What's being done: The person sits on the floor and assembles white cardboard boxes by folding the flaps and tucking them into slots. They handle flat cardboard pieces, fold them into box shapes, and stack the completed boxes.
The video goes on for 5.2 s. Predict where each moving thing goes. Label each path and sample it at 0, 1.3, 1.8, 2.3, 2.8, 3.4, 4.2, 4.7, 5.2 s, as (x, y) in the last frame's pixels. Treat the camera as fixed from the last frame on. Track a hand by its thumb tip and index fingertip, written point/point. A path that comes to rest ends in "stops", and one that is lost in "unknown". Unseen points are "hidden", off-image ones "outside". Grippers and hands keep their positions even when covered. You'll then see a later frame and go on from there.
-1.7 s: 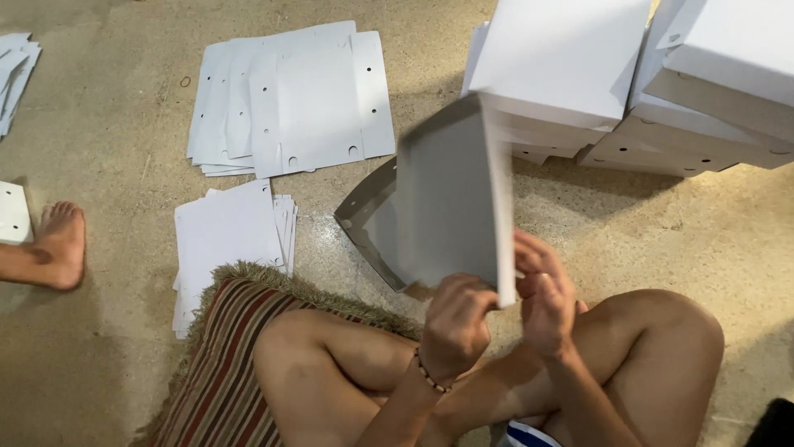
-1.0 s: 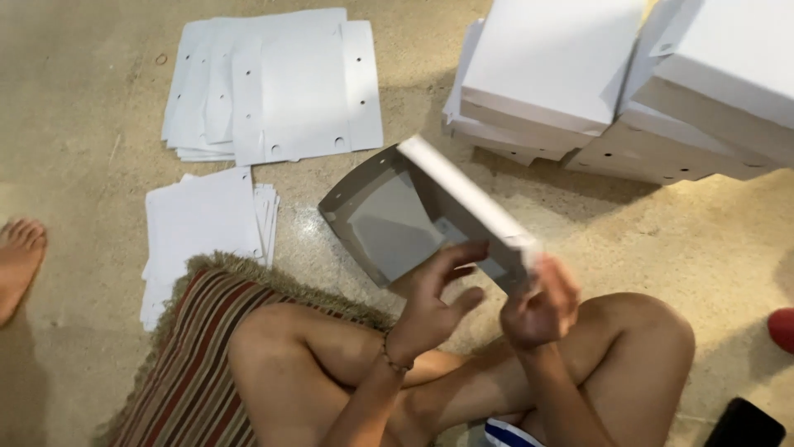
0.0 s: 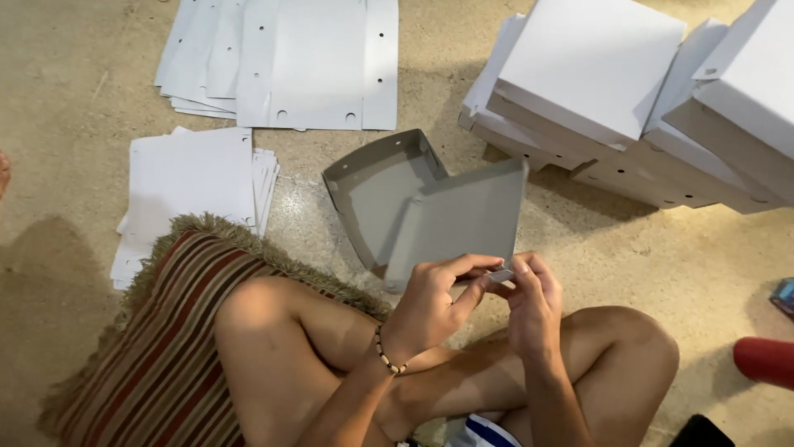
white cardboard box lid: (462, 223) (440, 205) (505, 167) (434, 180) (460, 163) (464, 159) (430, 172) (464, 185) (497, 202)
left hand: (486, 275)/(502, 258) (483, 262)/(482, 264) (485, 262)/(486, 267) (473, 256)/(481, 254) (477, 255)/(484, 250) (477, 256)/(486, 249) (469, 248)/(463, 242) (427, 264)/(424, 258) (363, 247)/(324, 205)
right hand: (521, 264)/(506, 270) (502, 263)/(492, 266) (494, 272)/(497, 269) (494, 262)/(492, 257) (495, 258)/(495, 254) (497, 259)/(496, 255) (451, 281)/(458, 256) (518, 244)/(494, 239) (545, 255)/(541, 231)

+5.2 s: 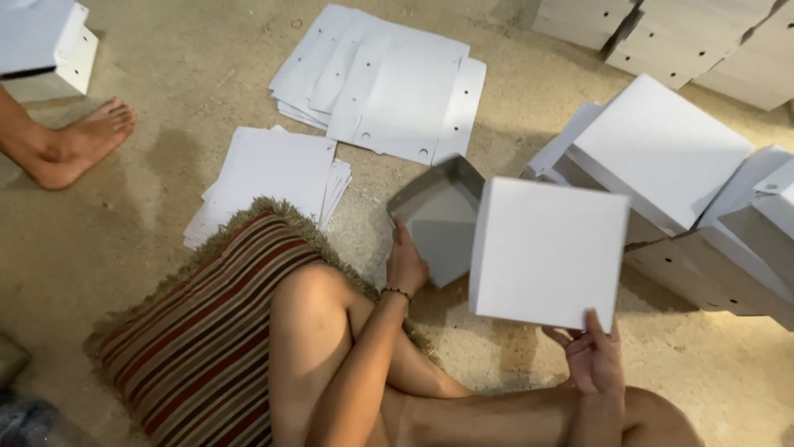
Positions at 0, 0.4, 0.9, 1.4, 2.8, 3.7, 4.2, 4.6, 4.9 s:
white cardboard box lid: (551, 255) (500, 261) (491, 253) (494, 259) (505, 255) (504, 281) (489, 303) stops
cardboard box base with gray interior: (437, 220) (434, 258) (469, 312) (482, 321) hidden hidden hidden hidden hidden
left hand: (417, 263)/(393, 217) (419, 274)/(420, 227) (438, 258)/(422, 266) (446, 286)/(431, 282) (452, 285)/(436, 273) (472, 241)/(446, 218) (451, 229)/(450, 235) stops
right hand: (589, 313)/(588, 292) (543, 303)/(543, 293) (531, 290)/(534, 285) (543, 296)/(556, 287) (546, 302)/(555, 303) (550, 264)/(570, 258) (542, 248)/(539, 250) (545, 245)/(537, 255) (548, 246)/(537, 257)

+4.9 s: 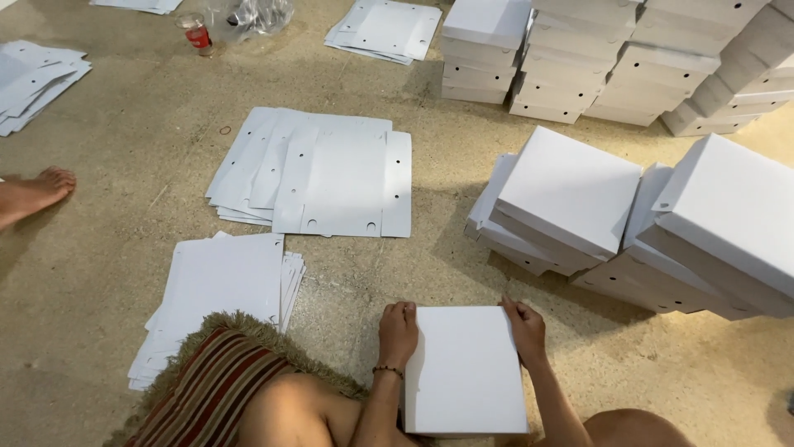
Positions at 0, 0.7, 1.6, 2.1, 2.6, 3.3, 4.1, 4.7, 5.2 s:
white cardboard box lid: (464, 369) (465, 368) (464, 369) (463, 369) (462, 372) (548, 315) (599, 160) (602, 162) (597, 158)
cardboard box base with gray interior: hidden hidden hidden hidden hidden hidden (565, 221) (542, 207) (563, 208)
left hand: (407, 302)/(412, 310) (415, 303)/(416, 308) (413, 303)/(413, 307) (411, 300)/(409, 307) (423, 300)/(410, 314) (380, 289)/(406, 283) (383, 292)/(398, 287) (388, 296)/(398, 294) (396, 321)/(384, 315)
right hand: (503, 297)/(497, 309) (504, 307)/(497, 311) (506, 311)/(501, 309) (503, 309)/(499, 307) (511, 314)/(505, 326) (615, 362)/(604, 357) (637, 185)/(679, 184) (506, 221)/(519, 159) (415, 199)/(416, 184)

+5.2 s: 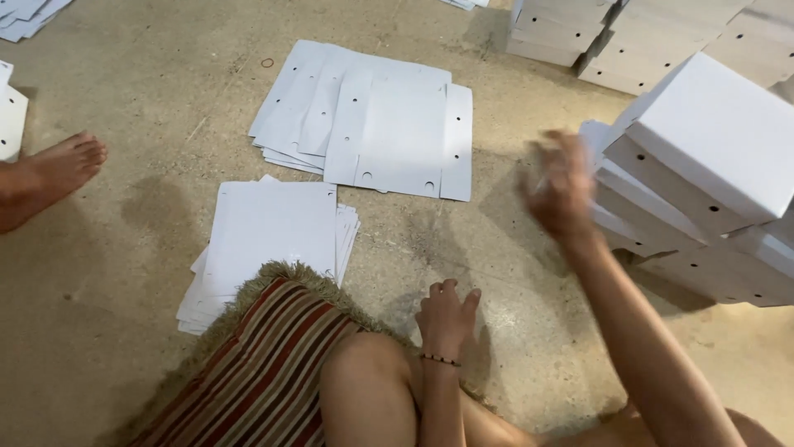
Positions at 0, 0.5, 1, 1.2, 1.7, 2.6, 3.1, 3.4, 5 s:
flat white and gray cardboard blank: (399, 134) (399, 134) (401, 135) (403, 145) (419, 172) (537, 301) (544, 322) (528, 313) (515, 300)
left hand: (476, 290)/(454, 282) (468, 286)/(448, 281) (471, 288)/(452, 284) (472, 288)/(452, 285) (458, 276)/(427, 268) (596, 346)/(597, 294) (531, 385)/(521, 317) (506, 369)/(504, 310) (431, 388)/(424, 363)
right hand: (523, 160)/(529, 143) (452, 196)/(441, 172) (451, 214)/(444, 195) (451, 216)/(444, 201) (471, 224)/(470, 233) (647, 389)/(635, 383) (559, 350)/(585, 319) (525, 366)/(552, 324) unknown

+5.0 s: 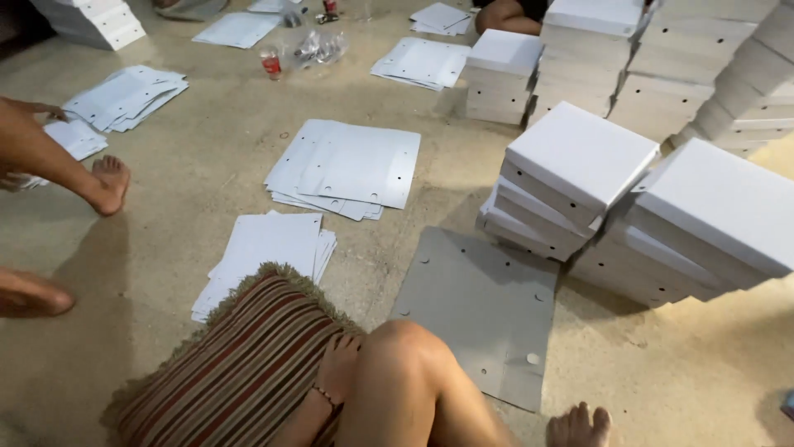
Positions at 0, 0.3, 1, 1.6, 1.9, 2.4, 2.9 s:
flat white and gray cardboard blank: (475, 313) (475, 313) (475, 313) (479, 314) (481, 321) (471, 336) (464, 364)
left hand: (371, 362)/(369, 344) (368, 414)/(366, 410) (240, 330)/(232, 323) (366, 343)/(374, 318) (371, 345)/(389, 332) (414, 383)/(416, 390) (429, 409)/(429, 408)

